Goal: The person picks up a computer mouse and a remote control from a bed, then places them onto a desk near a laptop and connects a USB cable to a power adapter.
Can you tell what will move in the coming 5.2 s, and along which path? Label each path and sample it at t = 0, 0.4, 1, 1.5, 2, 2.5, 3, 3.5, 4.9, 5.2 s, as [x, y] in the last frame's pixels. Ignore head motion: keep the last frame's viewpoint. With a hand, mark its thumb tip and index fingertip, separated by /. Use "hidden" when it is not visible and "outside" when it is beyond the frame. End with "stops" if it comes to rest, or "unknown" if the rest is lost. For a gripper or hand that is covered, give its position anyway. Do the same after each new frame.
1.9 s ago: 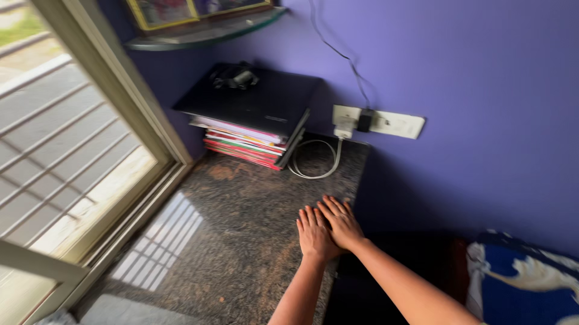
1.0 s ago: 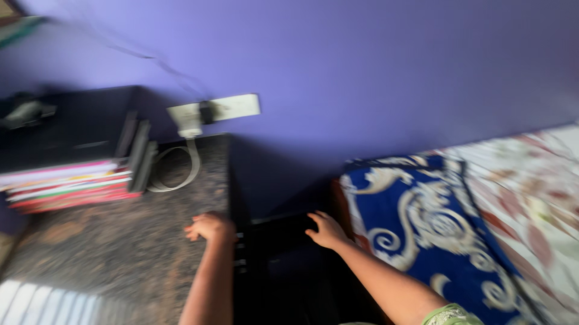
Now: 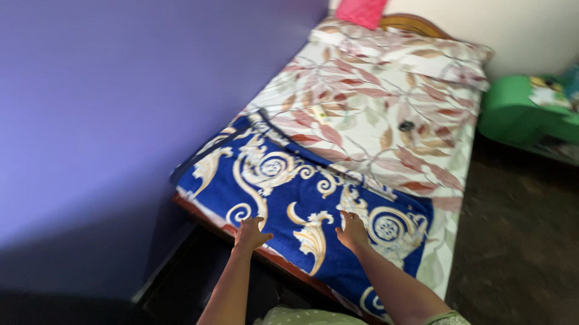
left hand: [272, 238]/[260, 218] [294, 227]/[287, 207] [342, 243]/[341, 225] [376, 270]/[373, 248] [428, 305]/[419, 280] [464, 300]/[449, 276] [474, 268]/[456, 252] [491, 252]/[466, 239] [451, 156]/[432, 151] [448, 136]/[432, 135]
right hand: [337, 229]/[342, 210] [358, 240]/[364, 220] [396, 271]/[412, 253] [424, 298]/[442, 279] outside [537, 323]/[543, 303] [550, 264]/[551, 247] [560, 235]/[553, 218] [474, 142]/[467, 129] [459, 132]/[450, 119]

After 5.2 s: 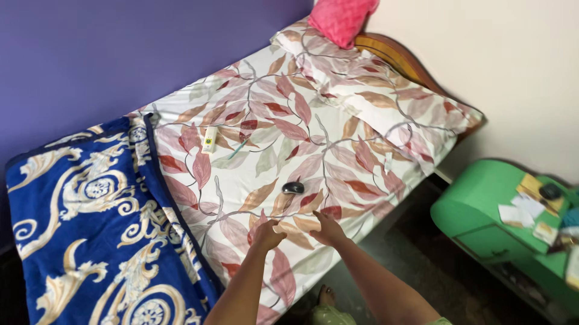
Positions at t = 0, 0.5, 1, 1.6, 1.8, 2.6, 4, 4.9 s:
black and silver computer mouse: [293, 188] [293, 188] [293, 188] [305, 185] [304, 186] [294, 185] outside outside
left hand: [285, 236]/[276, 223] [304, 213]/[294, 200] [303, 194]/[295, 178] [304, 191]/[298, 173] [303, 192]/[296, 175] [291, 185]/[285, 184] outside outside
right hand: [311, 233]/[315, 210] [320, 213]/[321, 194] [312, 208]/[318, 196] [307, 182]/[309, 188] [306, 184]/[311, 184] [294, 179]/[299, 175] outside/[135, 321] outside

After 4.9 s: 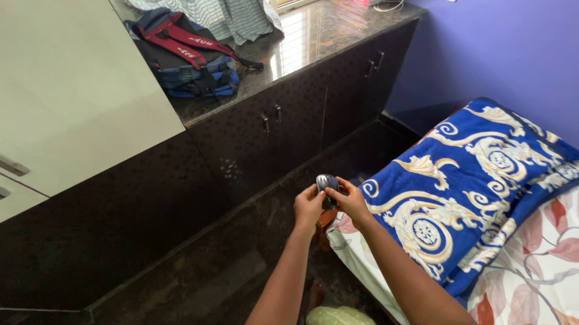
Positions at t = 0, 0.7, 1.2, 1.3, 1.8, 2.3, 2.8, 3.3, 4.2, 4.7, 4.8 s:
black and silver computer mouse: [327, 189] [317, 117] [313, 81] [315, 74] [340, 61] [377, 36] [393, 17] outside outside stops
left hand: [323, 192]/[317, 184] [313, 123]/[308, 120] [311, 86]/[310, 85] [312, 79]/[311, 79] [336, 66]/[339, 66] [372, 43]/[373, 43] [389, 23]/[388, 22] outside outside outside outside
right hand: [329, 189]/[335, 179] [317, 119]/[325, 113] [312, 81]/[323, 80] [313, 74]/[325, 74] [338, 60]/[352, 62] [375, 36]/[387, 38] [392, 21]/[403, 21] outside outside stops

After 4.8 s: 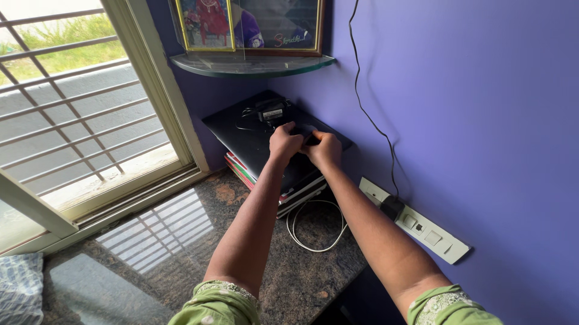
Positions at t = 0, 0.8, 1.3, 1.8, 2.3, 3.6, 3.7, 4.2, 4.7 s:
left hand: [298, 137]/[291, 121] [301, 133]/[300, 120] [329, 198]/[328, 182] [336, 295]/[329, 288] outside/[344, 321] outside outside outside unknown
right hand: [299, 148]/[315, 130] [300, 144]/[307, 130] [327, 192]/[323, 198] [334, 297]/[334, 279] outside unknown

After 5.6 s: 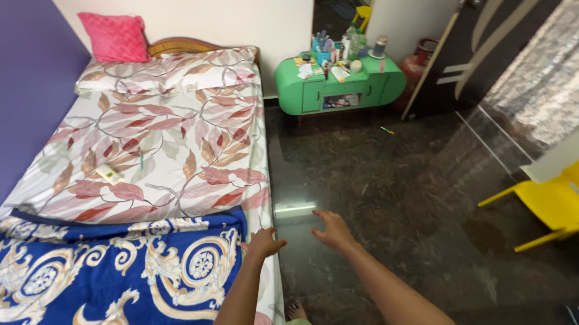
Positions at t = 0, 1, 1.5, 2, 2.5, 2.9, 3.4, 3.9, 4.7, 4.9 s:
left hand: [285, 243]/[274, 230] [251, 183]/[238, 181] [252, 165]/[239, 168] [227, 151]/[214, 155] [208, 147]/[197, 153] [189, 149]/[179, 156] [179, 156]/[166, 162] [157, 155]/[141, 156] [157, 156]/[138, 159] [157, 159]/[141, 162]
right hand: [313, 232]/[315, 212] [267, 164]/[263, 153] [259, 144]/[252, 134] [238, 139]/[230, 132] [215, 135]/[207, 128] [200, 141]/[190, 134] [181, 152]/[170, 145] [157, 154]/[141, 149] [151, 154]/[138, 151] [149, 153]/[143, 150]

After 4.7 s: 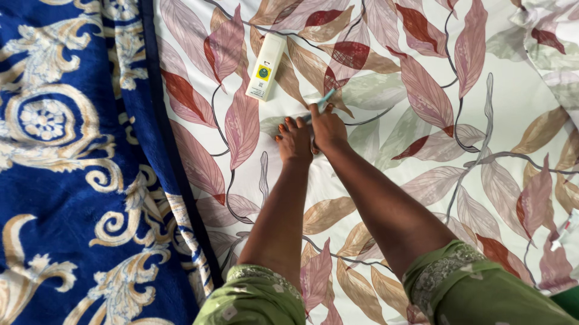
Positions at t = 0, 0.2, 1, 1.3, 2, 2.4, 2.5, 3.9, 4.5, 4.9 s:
light teal pen: [318, 105] [325, 109] [323, 109] [324, 124] [321, 194] [319, 277] [319, 292] outside outside outside
left hand: [314, 152]/[297, 120] [311, 148]/[297, 123] [312, 152]/[298, 122] [312, 152]/[301, 132] [315, 229]/[311, 219] [307, 287]/[307, 283] [305, 301]/[305, 301] outside outside outside
right hand: [317, 137]/[315, 109] [319, 130]/[322, 115] [318, 138]/[316, 119] [315, 153]/[319, 128] [318, 221]/[316, 204] [328, 288]/[329, 280] [329, 306]/[328, 298] outside outside outside

